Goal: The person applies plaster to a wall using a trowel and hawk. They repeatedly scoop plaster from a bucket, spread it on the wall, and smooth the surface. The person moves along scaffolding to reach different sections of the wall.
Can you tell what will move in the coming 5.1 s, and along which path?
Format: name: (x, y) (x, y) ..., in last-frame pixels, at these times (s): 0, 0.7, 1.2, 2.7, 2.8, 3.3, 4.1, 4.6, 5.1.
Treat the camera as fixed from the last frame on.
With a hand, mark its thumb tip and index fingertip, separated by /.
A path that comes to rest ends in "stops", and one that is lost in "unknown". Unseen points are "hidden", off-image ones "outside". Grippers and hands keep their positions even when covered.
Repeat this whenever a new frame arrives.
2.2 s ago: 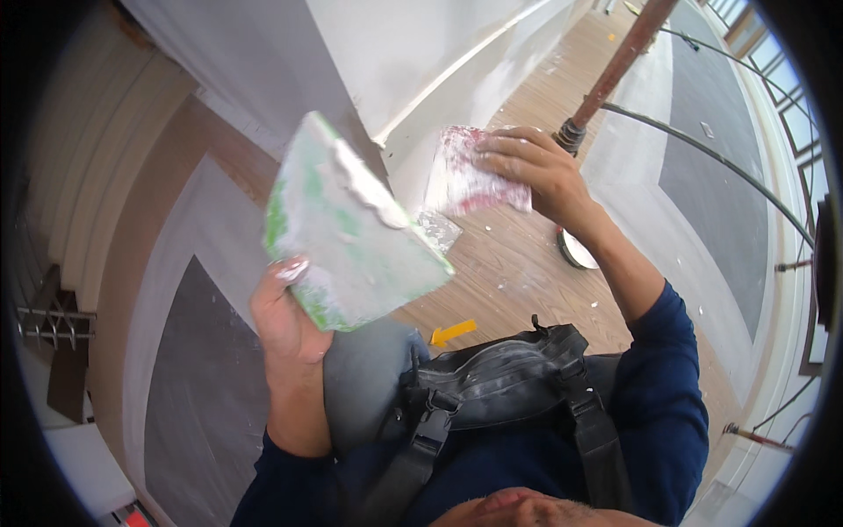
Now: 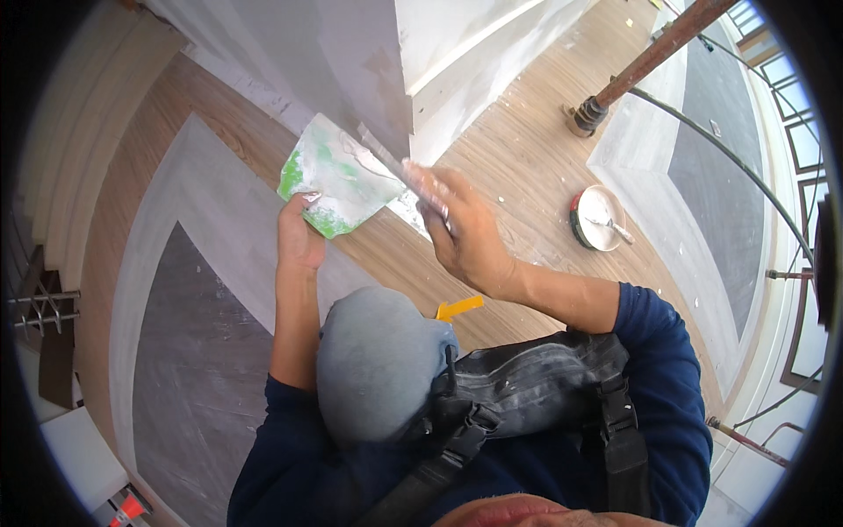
green plastic plaster scraper: (336, 177) (311, 201) (254, 227) (261, 209) (279, 202) (577, 164) (591, 106) (616, 117) (550, 160)
red plaster-covered scraper: (402, 171) (413, 196) (244, 126) outside hidden (664, 163) (638, 171) (645, 133) (637, 56)
left hand: (308, 191)/(318, 173) (281, 223)/(290, 199) (234, 249)/(238, 229) (235, 235)/(242, 207) (248, 231)/(257, 200) (557, 166)/(553, 146) (588, 129)/(587, 119) (602, 122)/(616, 107) (539, 167)/(536, 162)
right hand: (430, 211)/(412, 166) (473, 216)/(442, 188) (267, 197)/(254, 184) outside unknown

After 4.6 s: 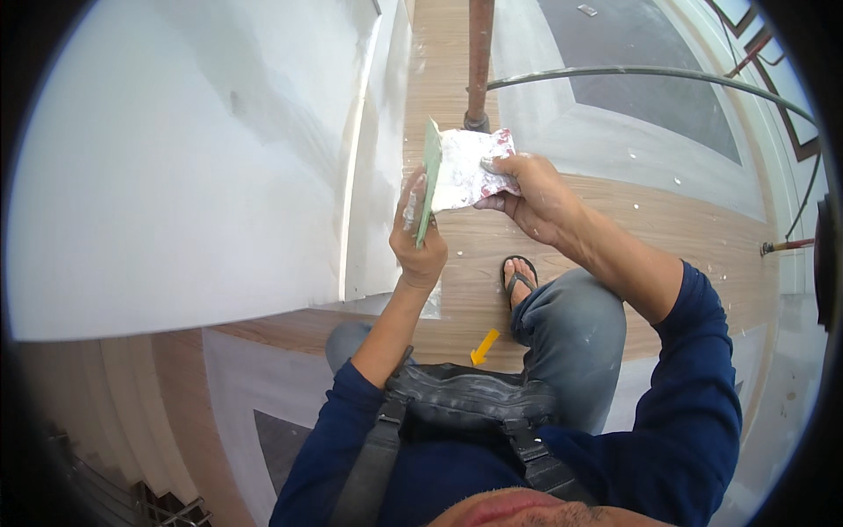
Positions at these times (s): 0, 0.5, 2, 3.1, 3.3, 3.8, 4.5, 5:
green plastic plaster scraper: (428, 182) (442, 259) (437, 241) (436, 257) stops
red plaster-covered scraper: (474, 167) (413, 62) (420, 110) (372, 49) (379, 37) (370, 33) (365, 42) (364, 33)
left hand: (419, 205)/(414, 174) (433, 279)/(430, 273) (428, 254)/(425, 250) (426, 270)/(425, 264) (424, 271)/(422, 263) stops
right hand: (487, 156)/(474, 159) (418, 71)/(417, 71) (433, 109)/(426, 106) (387, 69)/(380, 56) (391, 49)/(381, 37) (387, 37)/(373, 33) (380, 41)/(368, 37) (367, 30)/(378, 30)

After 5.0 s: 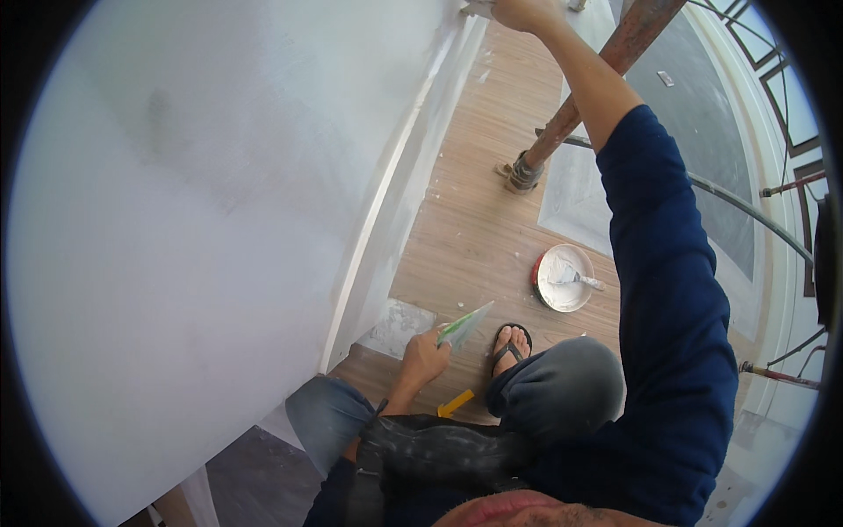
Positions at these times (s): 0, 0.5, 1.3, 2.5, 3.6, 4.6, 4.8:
green plastic plaster scraper: (464, 325) (469, 330) (467, 331) (481, 337) (480, 360) stops
red plaster-covered scraper: (479, 8) (449, 59) (466, 22) (473, 12) (360, 240) (425, 117) (386, 178)
left hand: (445, 343)/(444, 327) (452, 346)/(453, 330) (450, 348)/(455, 330) (460, 355)/(466, 337) (464, 369)/(470, 358) stops
right hand: (485, 5)/(496, 12) (480, 64)/(461, 55) (490, 33)/(475, 21) (468, 10)/(492, 15) (403, 253)/(367, 231) (454, 144)/(425, 112) (421, 207)/(387, 179)

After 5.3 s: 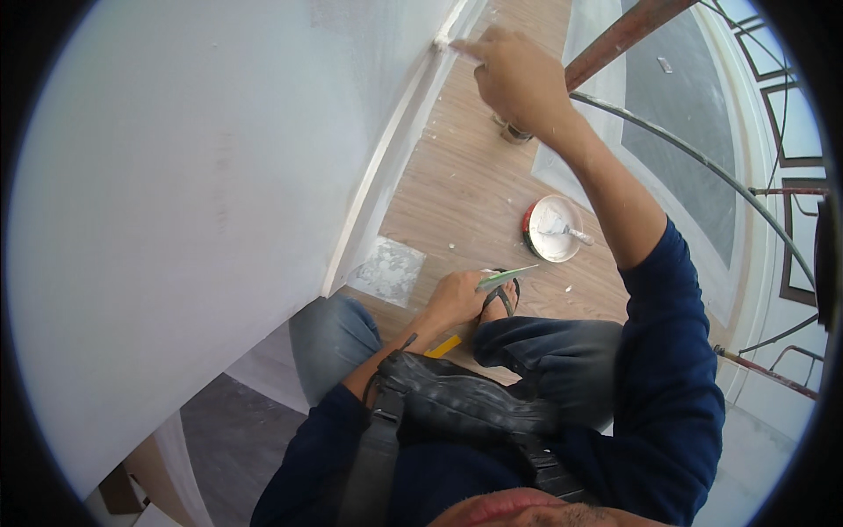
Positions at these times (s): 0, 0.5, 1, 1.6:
red plaster-covered scraper: (458, 47) (484, 29) (502, 71) (518, 15)
right hand: (492, 66)/(461, 46) (512, 47)/(502, 28) (499, 98)/(503, 64) (536, 30)/(531, 18)

